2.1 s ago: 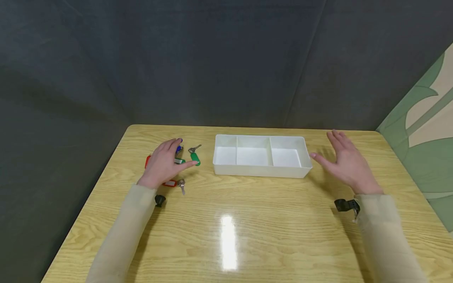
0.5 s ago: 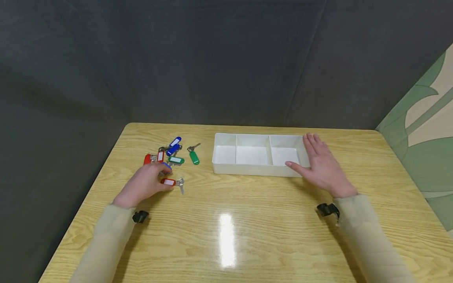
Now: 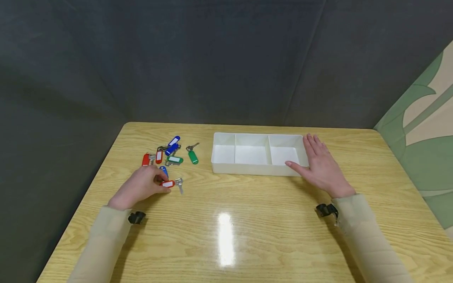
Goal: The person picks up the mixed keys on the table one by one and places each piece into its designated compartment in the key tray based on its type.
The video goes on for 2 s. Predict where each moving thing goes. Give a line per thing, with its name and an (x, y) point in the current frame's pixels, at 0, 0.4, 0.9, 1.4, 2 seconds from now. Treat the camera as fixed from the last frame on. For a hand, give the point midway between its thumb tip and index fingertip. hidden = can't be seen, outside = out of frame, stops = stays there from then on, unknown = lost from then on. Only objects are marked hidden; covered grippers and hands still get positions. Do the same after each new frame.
left hand: (174, 187) (173, 186) (175, 184) (178, 180) (179, 174)

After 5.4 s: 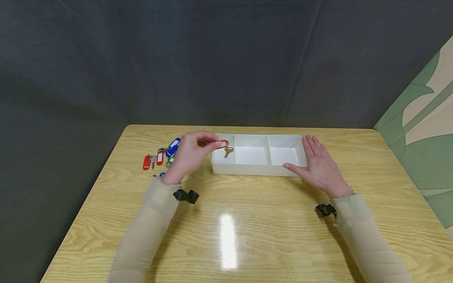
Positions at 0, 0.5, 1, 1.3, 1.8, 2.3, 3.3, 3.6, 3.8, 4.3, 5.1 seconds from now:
key with red tag: (224, 146) (237, 151) (249, 155) (259, 157) (272, 155) (283, 150) (286, 154) stops
left hand: (226, 143) (239, 148) (253, 153) (262, 154) (276, 152) (288, 147) (288, 129) (287, 130) (286, 129) (280, 132) (261, 129)

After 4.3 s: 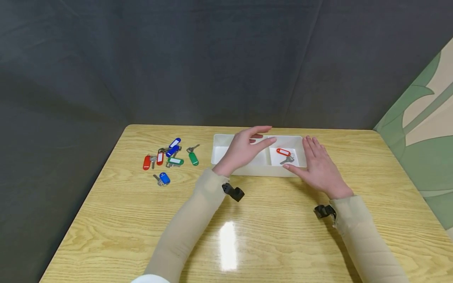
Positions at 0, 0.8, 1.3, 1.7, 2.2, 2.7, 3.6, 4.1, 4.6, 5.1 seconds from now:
left hand: (279, 133) (260, 130) (240, 130) (221, 130) (199, 131) (183, 130) (157, 131) (147, 141) (148, 151) (150, 159)

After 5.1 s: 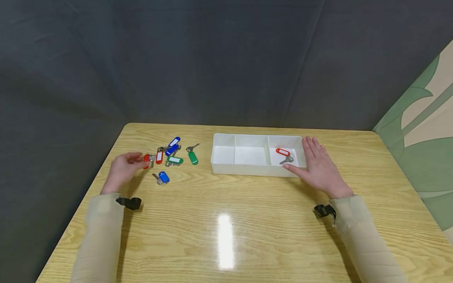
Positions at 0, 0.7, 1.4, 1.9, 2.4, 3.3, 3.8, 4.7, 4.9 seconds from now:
key with red tag: (148, 161) (149, 159) (148, 161) (148, 161) (146, 158) (143, 153) (146, 151) (151, 147) (153, 146)
left hand: (149, 158) (152, 161) (152, 157) (150, 156) (148, 154) (145, 151) (148, 148) (153, 145) (155, 144)

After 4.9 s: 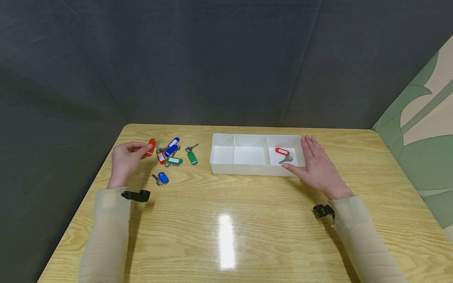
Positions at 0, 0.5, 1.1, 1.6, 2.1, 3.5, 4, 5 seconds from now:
key with red tag: (151, 146) (156, 144) (161, 143) (166, 141) (176, 142) (204, 145) (217, 146) (237, 148)
left hand: (154, 145) (158, 143) (163, 140) (168, 139) (177, 141) (206, 145) (218, 146) (240, 149)

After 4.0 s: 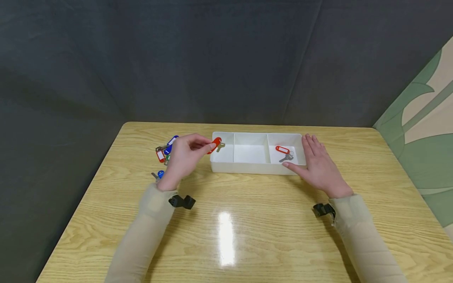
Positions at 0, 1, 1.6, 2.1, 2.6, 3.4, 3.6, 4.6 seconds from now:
key with red tag: (217, 145) (238, 146) (252, 150) (261, 150) (268, 148) (279, 141) (283, 141) (279, 151)
left hand: (219, 145) (241, 147) (254, 151) (265, 150) (272, 148) (283, 141) (286, 140) (290, 131)

